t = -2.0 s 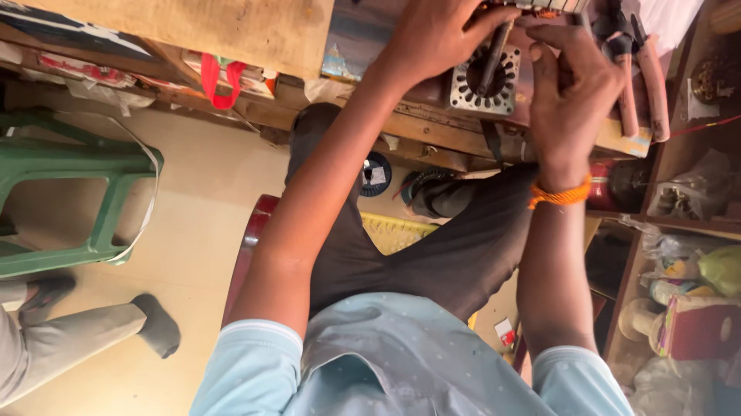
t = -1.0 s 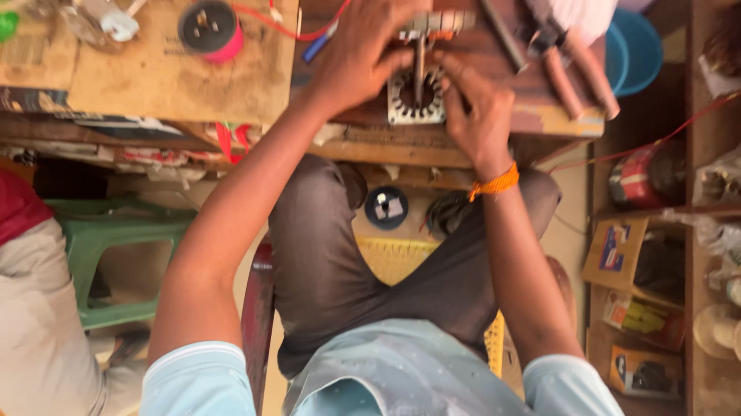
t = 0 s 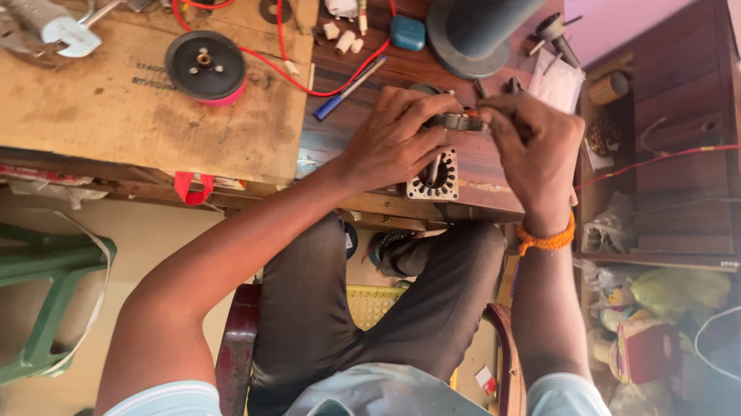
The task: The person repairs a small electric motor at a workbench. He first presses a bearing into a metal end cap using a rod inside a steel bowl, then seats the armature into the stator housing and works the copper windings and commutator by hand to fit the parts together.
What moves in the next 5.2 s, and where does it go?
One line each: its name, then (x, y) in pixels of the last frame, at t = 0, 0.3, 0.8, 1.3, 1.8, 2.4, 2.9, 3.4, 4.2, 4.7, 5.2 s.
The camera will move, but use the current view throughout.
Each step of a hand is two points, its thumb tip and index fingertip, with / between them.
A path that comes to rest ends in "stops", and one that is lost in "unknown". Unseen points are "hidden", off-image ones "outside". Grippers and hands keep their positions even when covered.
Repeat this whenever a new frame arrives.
copper-wound motor armature on shaft: (449, 120) (449, 120) (448, 122) (446, 123) (446, 121) (448, 118) (432, 115) (439, 116) (443, 120) (450, 121) (439, 113)
left hand: (445, 151)/(438, 138) (444, 148)/(434, 138) (433, 146)/(446, 132) (435, 142)/(462, 79) (429, 142)/(463, 108) (422, 150)/(443, 139) (439, 138)/(419, 142) (432, 136)/(423, 138) (434, 138)/(459, 89) (430, 142)/(457, 140) (439, 140)/(426, 141)
right hand: (486, 112)/(489, 106) (464, 89)/(465, 85) (454, 83)/(460, 83) (489, 131)/(495, 130) (441, 166)/(441, 162) (453, 179)/(457, 167) (451, 106)/(460, 99) (449, 83)/(455, 80) (476, 140)/(479, 134) (446, 159)/(452, 160) (488, 137)/(491, 129)

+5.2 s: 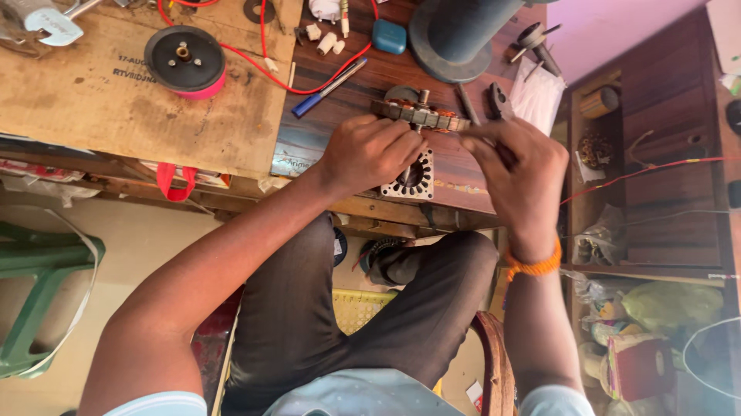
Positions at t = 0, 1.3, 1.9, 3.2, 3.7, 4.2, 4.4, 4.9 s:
copper-wound motor armature on shaft: (421, 116) (430, 118) (434, 120) (432, 115) (426, 110) (427, 113) (430, 114) (440, 120)
left hand: (421, 143)/(408, 143) (424, 138)/(447, 126) (424, 131)/(449, 87) (425, 151)/(425, 143) (424, 136)/(412, 134) (425, 138)/(414, 138) (422, 137)/(418, 134) (431, 127)/(460, 81)
right hand: (467, 139)/(470, 131) (467, 95)/(466, 93) (471, 144)/(473, 138) (446, 191)/(447, 175) (446, 96)/(444, 91) (451, 91)/(450, 90) (452, 88)/(454, 88) (492, 117)/(491, 115)

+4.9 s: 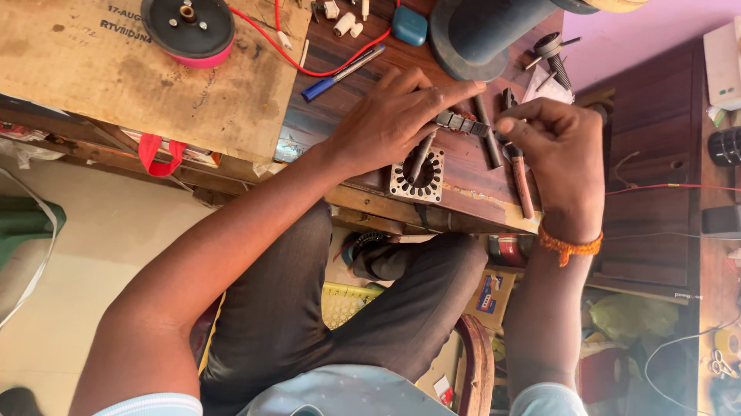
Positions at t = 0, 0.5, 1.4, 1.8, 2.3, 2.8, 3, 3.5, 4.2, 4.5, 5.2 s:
copper-wound motor armature on shaft: (452, 120) (450, 120) (437, 108) (449, 117) (453, 121) (454, 120) (454, 118) (432, 111) (449, 117) stops
left hand: (439, 126)/(479, 82) (438, 129)/(473, 113) (431, 133)/(422, 131) (444, 133)/(478, 119) (441, 124)/(475, 89) (444, 127)/(477, 113) (439, 142)/(457, 143) (435, 140)/(420, 139) (446, 129)/(489, 112) (445, 128)/(481, 86) (440, 154)/(440, 146)
right hand: (503, 123)/(501, 120) (444, 159)/(448, 153) (467, 93)/(472, 87) (480, 91)/(480, 88) (491, 147)/(494, 145) (452, 163)/(455, 157) (450, 164)/(456, 162) (474, 127)/(482, 125) (500, 104)/(501, 103) (505, 135)/(508, 132) (456, 178)/(460, 170)

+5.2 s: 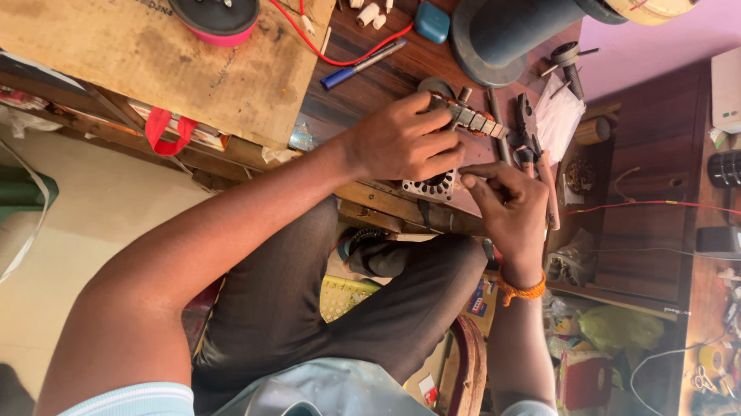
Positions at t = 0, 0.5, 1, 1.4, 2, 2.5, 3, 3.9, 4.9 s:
left hand: (450, 154)/(450, 146) (448, 140)/(435, 135) (459, 139)/(500, 131) (458, 124)/(508, 87) (462, 150)/(459, 145) (454, 150)/(445, 140) (437, 145)/(458, 130) (471, 151)/(503, 90) (464, 142)/(490, 76)
right hand: (464, 179)/(468, 172) (487, 96)/(495, 95) (515, 102)/(515, 108) (511, 149)/(513, 148) (460, 177)/(463, 172) (492, 111)/(498, 108) (484, 94)/(485, 93) (488, 95)/(483, 91) (497, 166)/(503, 161)

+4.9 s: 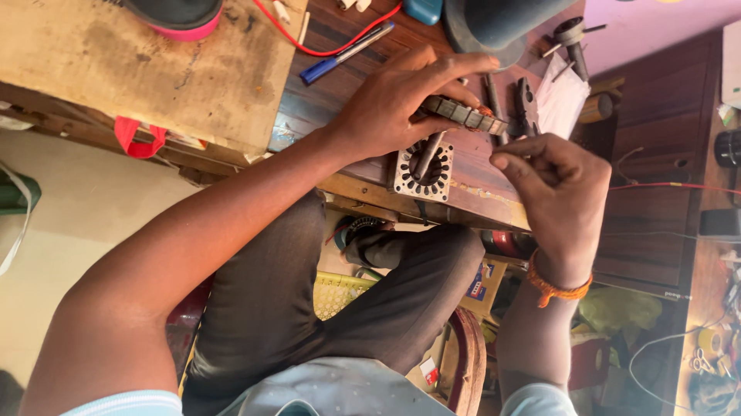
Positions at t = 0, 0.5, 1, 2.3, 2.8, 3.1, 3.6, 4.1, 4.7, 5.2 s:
copper-wound motor armature on shaft: (461, 113) (464, 111) (443, 102) (464, 111) (466, 109) (463, 107) (446, 100) (452, 99) (459, 112) (465, 113)
left hand: (460, 133)/(487, 62) (451, 159)/(463, 145) (446, 139)/(430, 135) (450, 114)/(494, 77) (449, 113)/(490, 87) (449, 132)/(463, 132) (445, 127)/(430, 127) (447, 120)/(432, 122) (456, 122)/(507, 111) (451, 115)/(504, 70)
right hand: (496, 158)/(501, 153) (449, 169)/(455, 169) (490, 118)/(497, 116) (486, 148)/(490, 146) (471, 157)/(472, 150) (456, 164)/(460, 158) (498, 114)/(500, 108) (479, 79)/(475, 79) (513, 93)/(512, 93) (487, 159)/(491, 153)

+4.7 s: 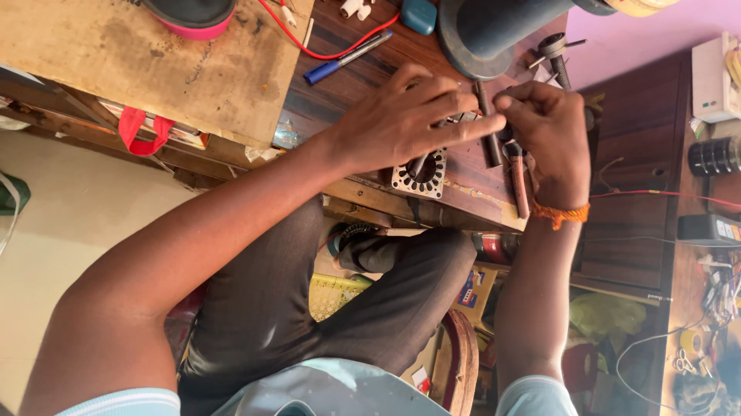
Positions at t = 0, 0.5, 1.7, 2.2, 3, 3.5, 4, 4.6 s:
left hand: (449, 126)/(497, 115) (445, 119)/(494, 76) (438, 124)/(426, 125) (451, 139)/(491, 121) (455, 131)/(497, 106) (443, 131)/(435, 131) (443, 125)/(427, 127) (451, 135)/(464, 123)
right hand: (502, 101)/(501, 101) (478, 161)/(482, 156) (472, 88)/(473, 87) (492, 104)/(490, 105) (452, 157)/(455, 152) (473, 172)/(476, 162) (473, 88)/(477, 84) (485, 85)/(485, 86)

